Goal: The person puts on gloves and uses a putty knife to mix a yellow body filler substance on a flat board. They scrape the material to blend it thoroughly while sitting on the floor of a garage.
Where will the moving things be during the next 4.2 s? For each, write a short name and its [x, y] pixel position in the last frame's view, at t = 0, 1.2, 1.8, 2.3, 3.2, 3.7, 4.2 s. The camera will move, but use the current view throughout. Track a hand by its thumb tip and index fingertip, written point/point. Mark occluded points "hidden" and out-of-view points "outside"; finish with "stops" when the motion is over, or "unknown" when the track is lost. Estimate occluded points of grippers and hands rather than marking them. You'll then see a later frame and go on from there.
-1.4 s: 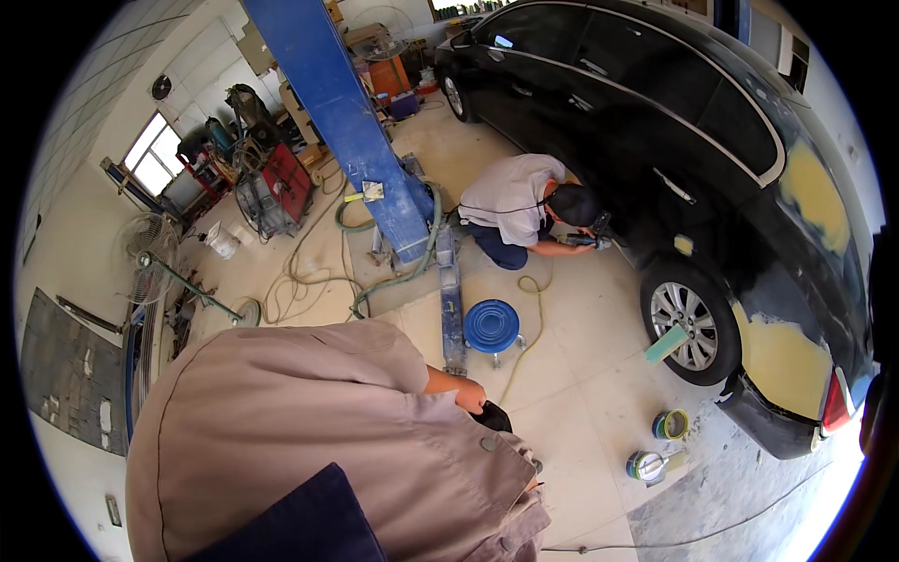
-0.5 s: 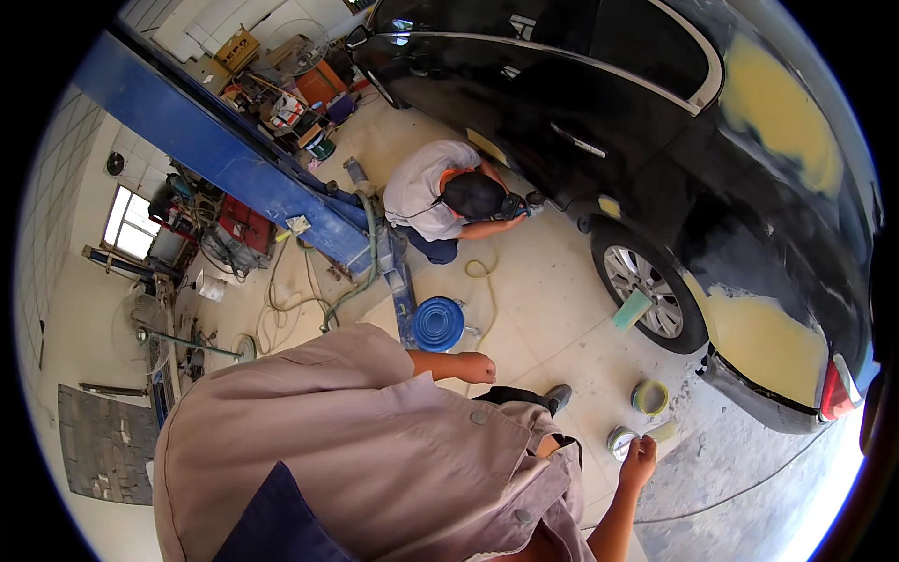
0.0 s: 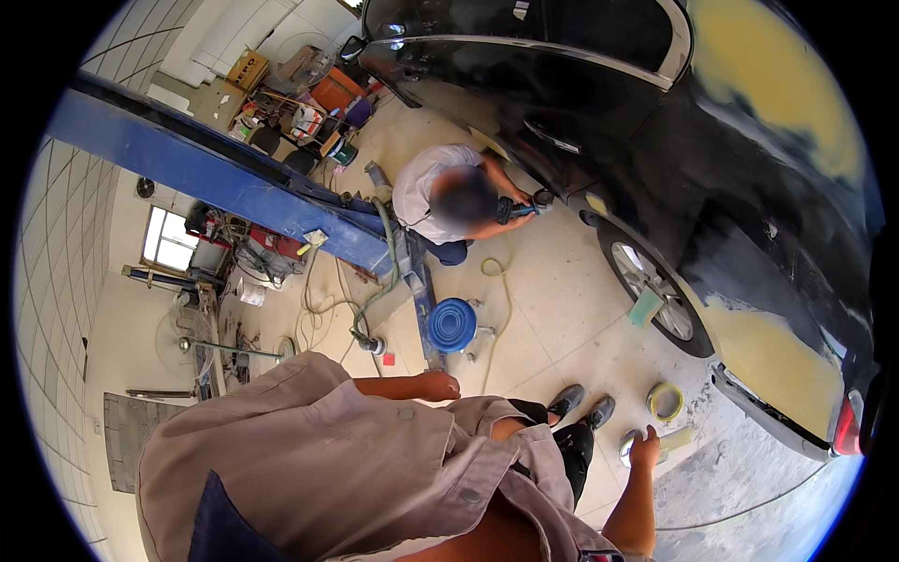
left hand: [459, 397]/[453, 398] [118, 438]/[95, 430] [120, 407]/[100, 402] [121, 381]/[101, 378] [121, 378]/[97, 374] [250, 307]/[246, 284] [407, 455]/[413, 450]
right hand: [638, 433]/[649, 424] [586, 491]/[593, 486] [543, 495]/[546, 494] [567, 492]/[583, 487] [551, 486]/[561, 483] [550, 487]/[563, 485] [535, 516]/[544, 512]

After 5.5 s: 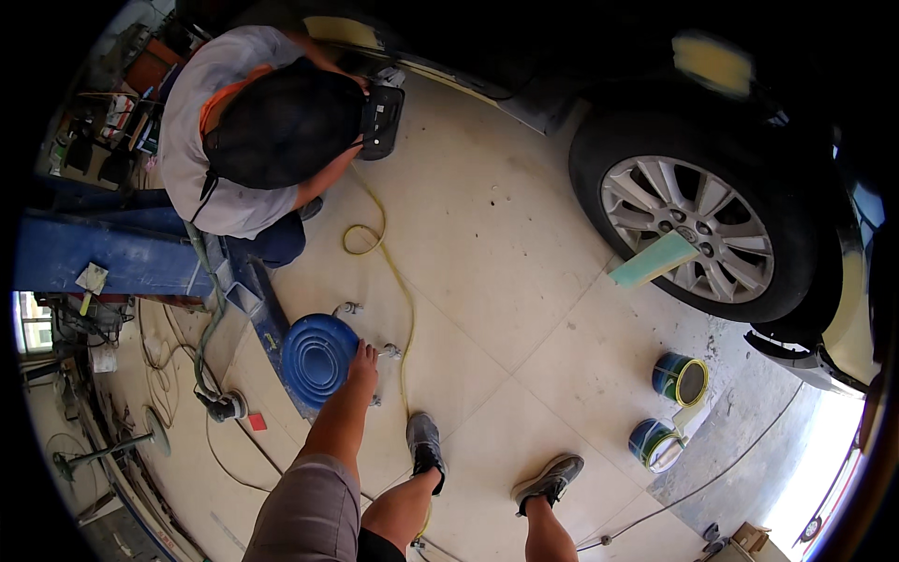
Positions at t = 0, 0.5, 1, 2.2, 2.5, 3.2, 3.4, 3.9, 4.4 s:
blue round rolling stool: [322, 362] [346, 429] [601, 534] hidden hidden hidden hidden hidden hidden
yellow power cord: [409, 295] [409, 295] [409, 295] [409, 295] [409, 295] [409, 295] [409, 295] [409, 295] [413, 320]
left hand: [358, 375]/[369, 361] [368, 391]/[369, 385] [529, 455]/[523, 428] [515, 465]/[511, 448] [522, 466]/[519, 450] [576, 375]/[581, 345] [517, 338]/[513, 311] [505, 367]/[491, 352] [434, 455]/[417, 451]
right hand: outside outside outside [628, 516]/[643, 512] [631, 532]/[641, 527] [694, 478]/[705, 468] [699, 450]/[711, 437] [655, 464]/[664, 448] [678, 483]/[680, 477]

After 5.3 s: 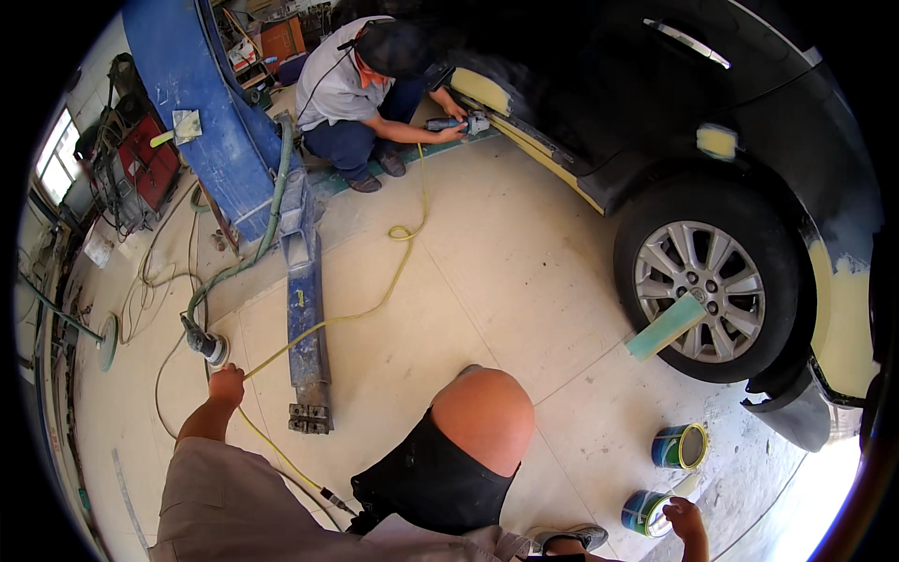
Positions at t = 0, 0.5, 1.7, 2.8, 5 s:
yellow power cord: [351, 316] [352, 255] stops
left hand: [238, 382]/[238, 378] [466, 339]/[461, 324] [543, 378]/[543, 357] [532, 360]/[530, 346] [588, 444]/[597, 424]
right hand: [666, 510]/[672, 502] [663, 486]/[672, 472] [661, 489]/[669, 477] outside [650, 490]/[665, 462]

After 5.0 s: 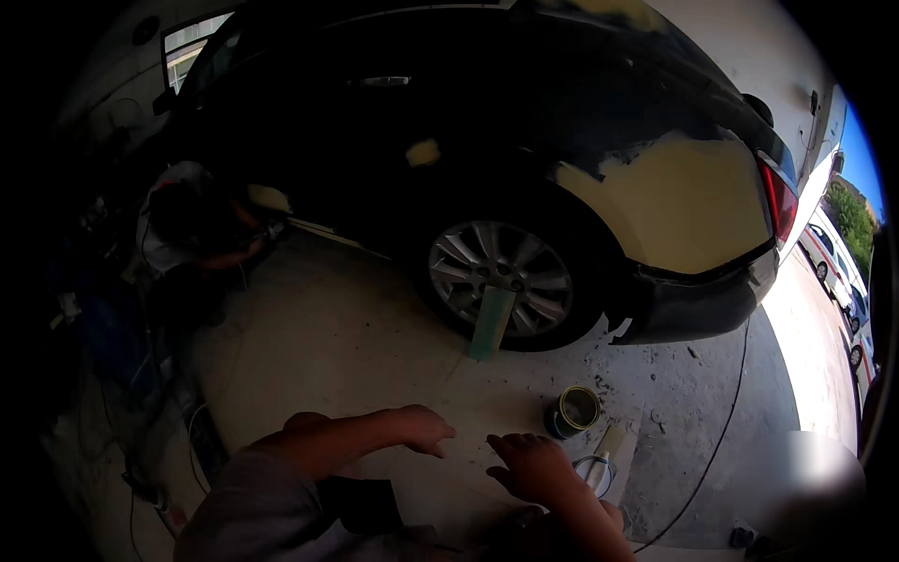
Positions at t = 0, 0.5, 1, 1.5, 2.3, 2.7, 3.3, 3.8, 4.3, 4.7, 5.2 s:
white work glove with blue cuff: hidden hidden hidden [705, 53] [705, 53] [704, 54] [787, 77] [819, 157] [807, 131] stops
white work glove with blue cuff: hidden hidden hidden [721, 34] [727, 76] [711, 71] [785, 88] [819, 153] [807, 129] [805, 130] [799, 126]
left hand: [438, 457]/[444, 437] [422, 493]/[433, 474] [420, 424]/[435, 407] [661, 73]/[669, 66] [661, 78]/[671, 84] [664, 82]/[675, 85] [669, 76]/[660, 54] [671, 70]/[662, 53] [667, 68]/[658, 63] [669, 62]/[660, 54] [667, 57]/[662, 50]
right hand: [493, 475]/[496, 445] [462, 469]/[461, 446] [522, 488]/[515, 486] [727, 79]/[725, 80] [723, 77]/[722, 81] [725, 85]/[720, 84] [826, 135]/[817, 132] [848, 230]/[838, 224] [832, 206]/[821, 199] [827, 209]/[816, 202] [814, 204]/[806, 200]

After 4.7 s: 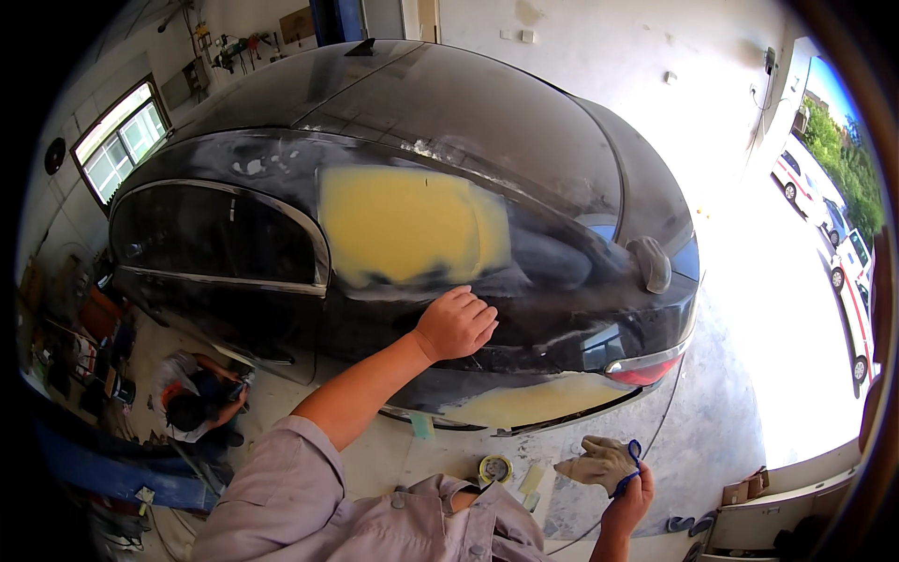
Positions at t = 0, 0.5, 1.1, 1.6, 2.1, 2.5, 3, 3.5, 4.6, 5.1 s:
white work glove with blue cuff: [596, 471] [588, 469] [469, 492] [357, 522] [387, 557] [490, 531] [476, 504] [450, 532] [407, 513] [411, 514]
white work glove with blue cuff: [610, 454] [602, 451] [475, 482] [353, 519] [391, 552] [491, 522] [476, 500] [455, 527] [442, 532] [439, 529]
left hand: [493, 325]/[487, 309] [492, 320]/[487, 309] [480, 506]/[472, 478] [369, 524]/[372, 519] [361, 544]/[360, 539] [394, 560]/[391, 554] outside [441, 529]/[440, 526] [411, 489]/[418, 487] [411, 494]/[412, 493]
right hand: [633, 471]/[628, 459] [620, 464]/[614, 458] [485, 486]/[482, 478] [378, 523]/[385, 521] [419, 560]/[425, 559] [500, 541]/[497, 541] [496, 505]/[492, 506] [476, 518]/[479, 517] [462, 514]/[462, 514] [453, 515]/[458, 505]

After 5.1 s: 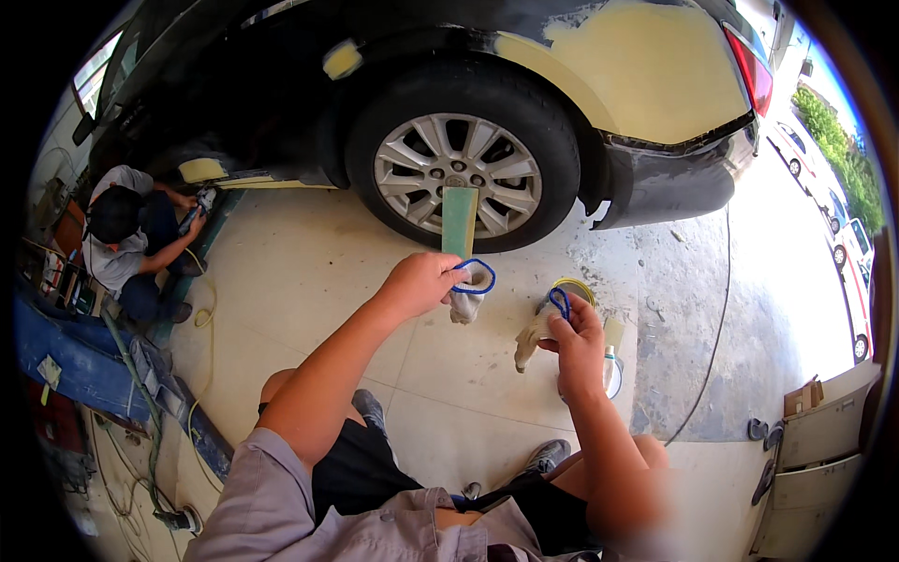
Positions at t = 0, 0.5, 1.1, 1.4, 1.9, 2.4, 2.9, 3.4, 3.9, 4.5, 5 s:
white work glove with blue cuff: [468, 292] [459, 304] [481, 351] [500, 341] [493, 349] [494, 368] [491, 375] [501, 362] [510, 350] [501, 342] [492, 344]
white work glove with blue cuff: [539, 327] [540, 322] [505, 344] [519, 326] [469, 383] [484, 382] [481, 388] [495, 383] [509, 378] [476, 393] [449, 414]
left hand: [460, 272]/[458, 280] [446, 282]/[455, 281] [505, 310]/[510, 294] [509, 306]/[489, 305] [496, 351]/[488, 341] [503, 355]/[502, 365] [496, 358]/[501, 353] [527, 382]/[530, 365] [494, 376]/[503, 359] [501, 342]/[503, 346] [522, 342]/[535, 346]
right hand: [552, 313]/[555, 297] [559, 313]/[556, 305] [511, 318]/[514, 317] [540, 325]/[533, 319] [494, 363]/[489, 362] [517, 345]/[493, 358] [510, 363]/[494, 369] [520, 360]/[507, 352] [511, 355]/[507, 367] [483, 375]/[495, 386] [453, 398]/[469, 403]

